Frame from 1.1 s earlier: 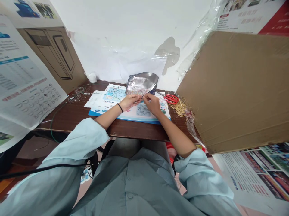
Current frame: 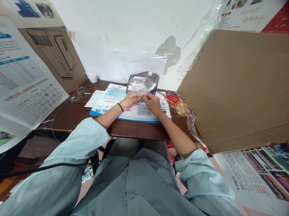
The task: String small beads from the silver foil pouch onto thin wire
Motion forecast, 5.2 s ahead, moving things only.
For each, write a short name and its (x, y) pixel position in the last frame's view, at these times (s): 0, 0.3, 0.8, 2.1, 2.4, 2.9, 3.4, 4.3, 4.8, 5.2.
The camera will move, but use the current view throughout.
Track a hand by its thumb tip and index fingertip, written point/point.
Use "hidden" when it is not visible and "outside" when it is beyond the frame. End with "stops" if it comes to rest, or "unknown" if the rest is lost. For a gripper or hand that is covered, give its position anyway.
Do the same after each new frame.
left hand: (142, 99)/(142, 97) (142, 98)/(142, 98) (143, 98)/(142, 98) (143, 98)/(142, 99) (144, 98)/(141, 102) (136, 92)/(136, 95) (124, 85)/(125, 86) (108, 84)/(109, 84) (129, 84)/(128, 86) (143, 97)/(140, 99)
right hand: (144, 97)/(143, 99) (143, 97)/(143, 99) (143, 97)/(143, 99) (143, 99)/(141, 99) (142, 100)/(140, 99) (144, 97)/(144, 98) (145, 97)/(146, 98) (147, 103)/(145, 104) (149, 101)/(147, 99) (141, 101)/(141, 98)

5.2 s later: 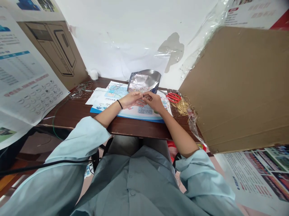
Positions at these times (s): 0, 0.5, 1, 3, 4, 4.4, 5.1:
right hand: (142, 99)/(142, 96) (145, 100)/(142, 96) (144, 100)/(143, 99) (143, 99)/(144, 102) (146, 97)/(145, 97) (145, 98)/(145, 100) (144, 99)/(144, 101)

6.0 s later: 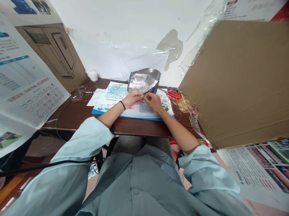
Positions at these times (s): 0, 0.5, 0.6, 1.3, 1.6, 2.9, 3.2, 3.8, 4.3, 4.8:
thin wire strung with small beads: (144, 96) (143, 96) (143, 95) (143, 94) (141, 93) (144, 95) (153, 94) (146, 99) (146, 96) (146, 96)
left hand: (145, 97)/(143, 97) (145, 96)/(143, 97) (145, 96)/(142, 98) (130, 84)/(130, 86) (117, 81)/(119, 80) (143, 94)/(142, 97) (137, 95)/(139, 97) (132, 95)/(136, 97) (136, 95)/(137, 97) (135, 95)/(137, 97)
right hand: (145, 97)/(145, 100) (144, 97)/(143, 97) (144, 97)/(143, 96) (147, 95)/(147, 97) (148, 97)/(149, 98) (145, 96)/(145, 98) (153, 95)/(155, 99) (150, 100)/(151, 103) (147, 95)/(148, 96) (146, 95)/(147, 97)

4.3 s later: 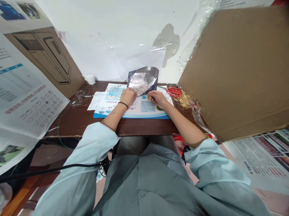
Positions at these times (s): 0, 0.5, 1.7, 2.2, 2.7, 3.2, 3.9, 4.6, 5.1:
left hand: (136, 95)/(137, 97) (135, 95)/(137, 97) (148, 96)/(146, 97) (148, 97)/(145, 97) (145, 95)/(144, 95) stops

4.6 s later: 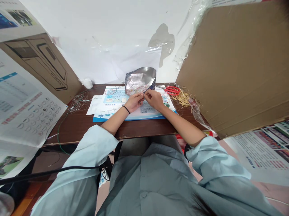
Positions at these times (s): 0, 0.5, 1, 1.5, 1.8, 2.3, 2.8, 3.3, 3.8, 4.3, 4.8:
thin wire strung with small beads: (144, 95) (144, 95) (143, 95) (143, 92) (142, 91) (142, 91) (142, 92) (139, 98) (139, 96) (143, 99) (137, 93)
left hand: (146, 94)/(143, 96) (145, 95)/(143, 96) (144, 94)/(143, 97) (133, 90)/(133, 90) (119, 87)/(121, 83) (114, 87)/(114, 87) (112, 87)/(111, 86) (108, 87)/(108, 86) (124, 81)/(122, 85) (145, 99)/(141, 104) (121, 78)/(119, 90)
right hand: (145, 95)/(145, 98) (145, 95)/(144, 96) (144, 95)/(142, 96) (148, 90)/(148, 93) (150, 90)/(150, 93) (153, 90)/(152, 92) (150, 91)/(151, 93) (145, 102)/(144, 104) (145, 101)/(145, 102) (144, 98)/(145, 100) (143, 96)/(145, 98)

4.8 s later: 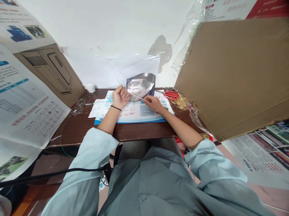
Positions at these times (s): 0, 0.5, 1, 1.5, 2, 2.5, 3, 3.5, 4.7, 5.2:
thin wire strung with small beads: (137, 97) (137, 99) (140, 100) (145, 99) (144, 99) (143, 99) (139, 99) (143, 100) stops
left hand: (123, 84)/(121, 94) (109, 79)/(114, 90) (139, 94)/(138, 99) (134, 90)/(131, 97) (142, 97)/(140, 105) (138, 93)/(135, 100) (138, 95)/(137, 99) (143, 99)/(141, 104) (143, 102)/(141, 102) (140, 100)/(141, 101)
right hand: (143, 100)/(145, 102) (145, 103)/(146, 105) (143, 102)/(143, 104) (157, 94)/(156, 96) (147, 99)/(146, 100) (149, 99)/(149, 101) (161, 98)/(160, 95) (144, 100)/(145, 103) stops

